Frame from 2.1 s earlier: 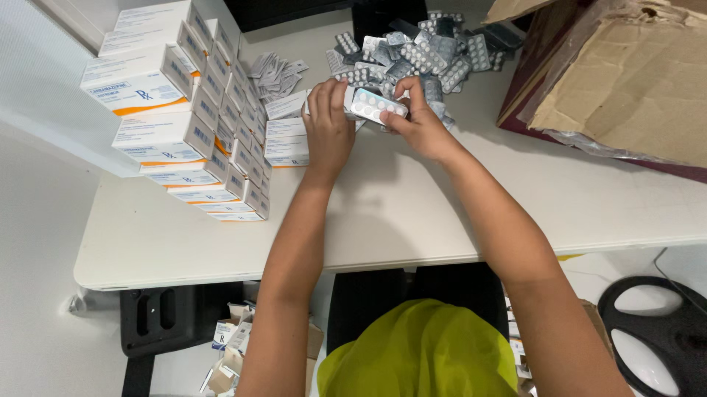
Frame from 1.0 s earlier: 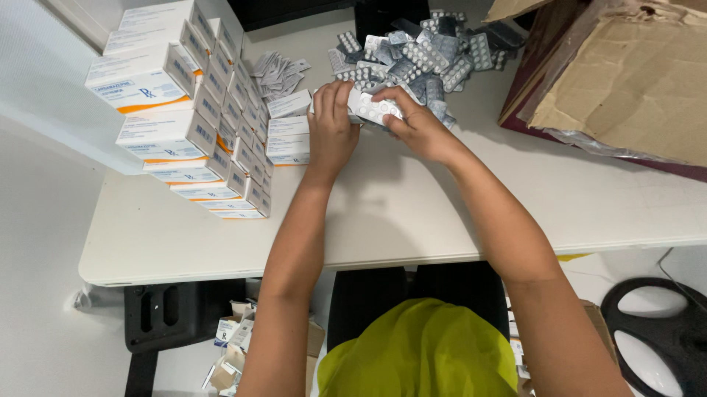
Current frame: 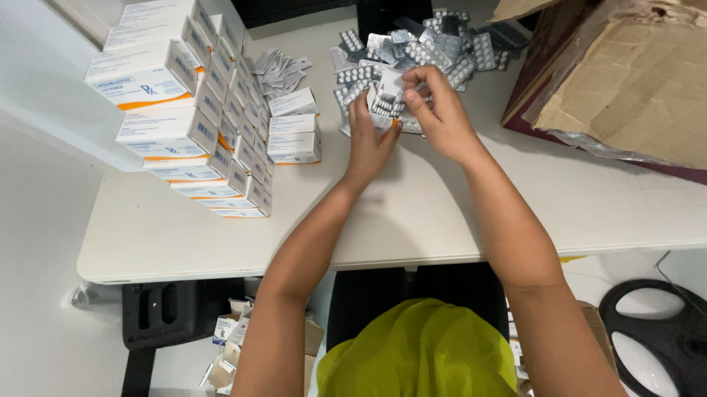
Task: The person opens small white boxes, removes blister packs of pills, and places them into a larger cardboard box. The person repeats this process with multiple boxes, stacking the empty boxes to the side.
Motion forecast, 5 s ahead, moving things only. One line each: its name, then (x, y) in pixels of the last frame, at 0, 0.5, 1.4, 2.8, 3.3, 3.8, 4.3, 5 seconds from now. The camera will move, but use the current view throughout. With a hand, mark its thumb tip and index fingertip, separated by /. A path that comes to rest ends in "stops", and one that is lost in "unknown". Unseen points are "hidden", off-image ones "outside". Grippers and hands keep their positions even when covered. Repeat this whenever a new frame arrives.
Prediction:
white and orange medicine box: (382, 115) (379, 118) (376, 114) (376, 95) (260, 190) (239, 204) stops
white and orange medicine box: (293, 104) (293, 104) (293, 104) (293, 104) (293, 104) (293, 104) (289, 116) (289, 123)
left hand: (399, 122)/(368, 87) (399, 126)/(369, 90) (388, 120)/(377, 108) (391, 141)/(351, 101) (410, 162)/(403, 126) (404, 152)/(391, 121) (395, 160)/(380, 124) (383, 152)/(362, 124)
right hand: (405, 95)/(406, 80) (404, 111)/(385, 95) (403, 101)/(407, 89) (413, 97)/(421, 74) (331, 185)/(323, 165) (295, 143)/(291, 114) (306, 112)/(304, 104) (309, 119)/(296, 111)

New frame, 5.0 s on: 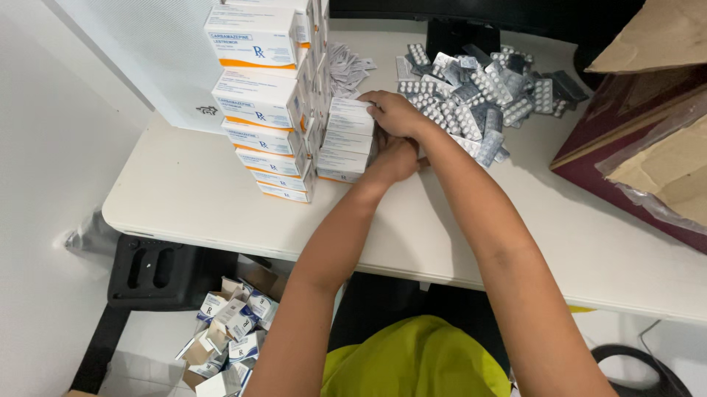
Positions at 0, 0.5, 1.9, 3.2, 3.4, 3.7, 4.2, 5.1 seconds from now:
white and orange medicine box: (352, 109) (355, 109) hidden hidden hidden (358, 92) stops
white and orange medicine box: hidden hidden hidden outside (704, 379) (525, 174) (461, 131) (457, 114)
folded paper leaflet: hidden hidden hidden hidden hidden hidden (421, 42) (488, 29)
left hand: (432, 160)/(416, 129) (432, 163)/(414, 127) outside outside (679, 380)/outside (503, 191)/(543, 154) (478, 150)/(451, 97) (458, 132)/(446, 89)
right hand: (370, 111)/(358, 100) (373, 110)/(363, 96) outside outside (693, 396)/outside (538, 185)/(531, 155) (434, 51)/(430, 47) (500, 52)/(513, 43)

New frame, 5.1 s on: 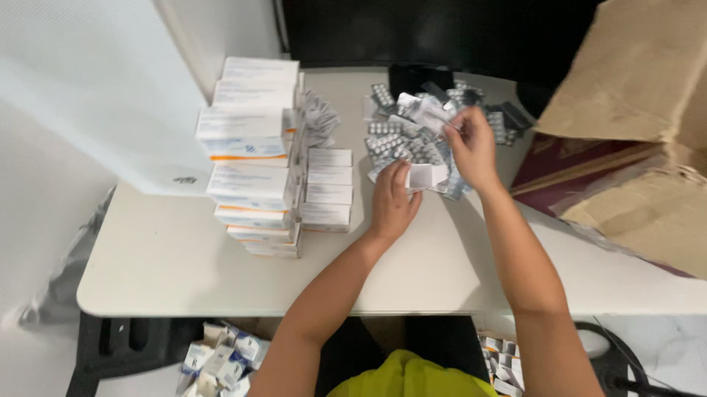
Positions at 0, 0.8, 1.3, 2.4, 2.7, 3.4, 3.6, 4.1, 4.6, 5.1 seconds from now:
white and orange medicine box: (418, 176) (422, 173) (419, 165) (394, 168) stops
folded paper leaflet: (433, 112) (458, 178) hidden hidden hidden hidden hidden hidden hidden hidden
bunch of silver blister packs: hidden hidden hidden (448, 180) (436, 186) (420, 182) (411, 193) (405, 190) (402, 183) (410, 189)
left hand: (420, 190)/(408, 164) (438, 177)/(456, 167) (430, 183)/(450, 160) (421, 184)/(433, 147) (452, 191)/(446, 167) (424, 181)/(418, 179) (424, 180)/(419, 173) (426, 177)/(426, 182) (423, 178)/(418, 169) (429, 179)/(425, 175)
right hand: (445, 129)/(453, 123) (462, 175)/(474, 179) (461, 180)/(473, 160) (470, 188)/(485, 166) (468, 177)/(472, 166) (454, 194)/(458, 183) (447, 209)/(447, 201) (463, 169)/(468, 163) (485, 185)/(489, 172) (449, 213)/(448, 207)

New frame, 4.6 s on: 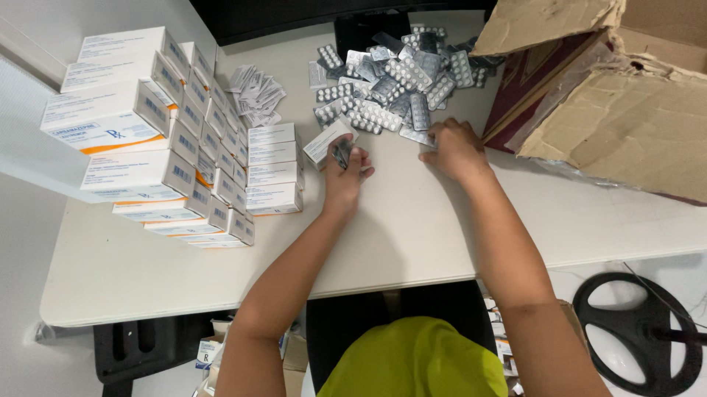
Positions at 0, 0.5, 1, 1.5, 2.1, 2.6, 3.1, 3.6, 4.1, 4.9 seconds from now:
bunch of silver blister packs: (347, 158) (352, 162) (355, 165) (355, 165) (355, 157) (354, 154) (368, 160) (362, 158) (349, 152) (356, 154)
left hand: (356, 148)/(353, 139) (360, 149)/(362, 145) (355, 146)/(360, 145) (358, 147)/(359, 147) (369, 150)/(360, 138) (363, 144)/(364, 143) (380, 157)/(383, 156) (373, 155)/(369, 147) (354, 146)/(354, 142) (366, 149)/(365, 143)
right hand: (426, 145)/(428, 129) (379, 182)/(379, 177) (421, 123)/(424, 117) (381, 166)/(378, 162) (420, 131)/(424, 111) (435, 103)/(434, 98) (410, 122)/(409, 116) (447, 102)/(451, 101) (370, 165)/(369, 159) (396, 136)/(393, 139)

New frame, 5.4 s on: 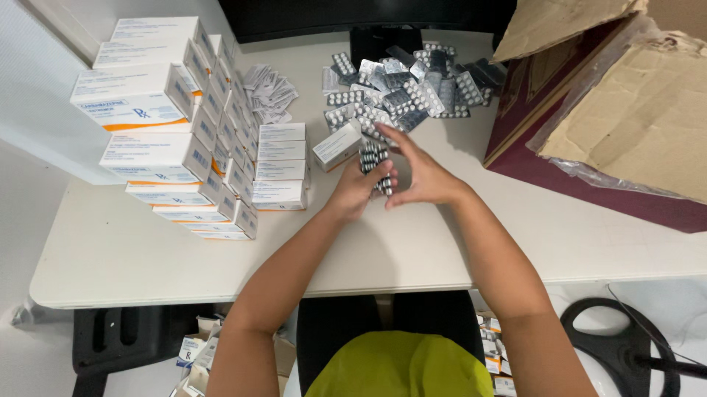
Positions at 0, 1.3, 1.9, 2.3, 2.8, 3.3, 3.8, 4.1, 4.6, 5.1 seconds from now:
bunch of silver blister packs: (378, 169) (368, 171) (367, 162) (369, 168) (367, 169) (359, 165) (378, 181) (379, 185) (379, 181) (369, 171)
silver blister pack: hidden (415, 123) (415, 123) (414, 137) (421, 143) stops
left hand: (387, 164)/(385, 161) (380, 163)/(370, 152) (377, 154)/(366, 143) (378, 159)/(370, 147) (380, 158)/(373, 150) (368, 153)/(358, 137) (390, 171)/(389, 161) (392, 175)/(394, 168) (392, 174)/(393, 167) (379, 161)/(368, 147)
right hand: (385, 207)/(380, 128) (391, 159)/(402, 138) (396, 156)/(397, 157) (408, 156)/(419, 146) (443, 126)/(445, 126) (392, 175)/(392, 170) (383, 215)/(374, 146) (377, 219)/(367, 153) (376, 215)/(367, 150) (387, 175)/(383, 164)

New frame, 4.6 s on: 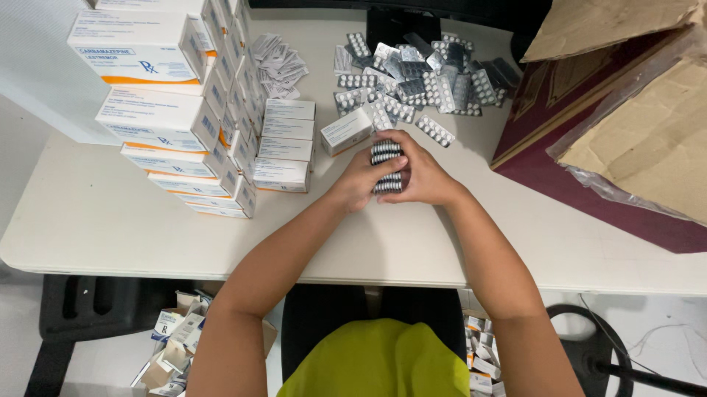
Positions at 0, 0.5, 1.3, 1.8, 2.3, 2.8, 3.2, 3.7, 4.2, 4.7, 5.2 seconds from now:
bunch of silver blister packs: (388, 167) (377, 155) stops
left hand: (401, 160)/(402, 153) (390, 145)/(378, 130) (387, 146)/(380, 135) stops
right hand: (382, 202)/(381, 132) (395, 161)/(392, 149) (395, 158)/(392, 149) (392, 159)/(392, 148) (386, 165)/(392, 150) (388, 165)/(392, 149) (391, 160)/(391, 148) (393, 158)/(395, 147) (388, 166)/(392, 149) (387, 165)/(391, 149) (382, 172)/(392, 149)

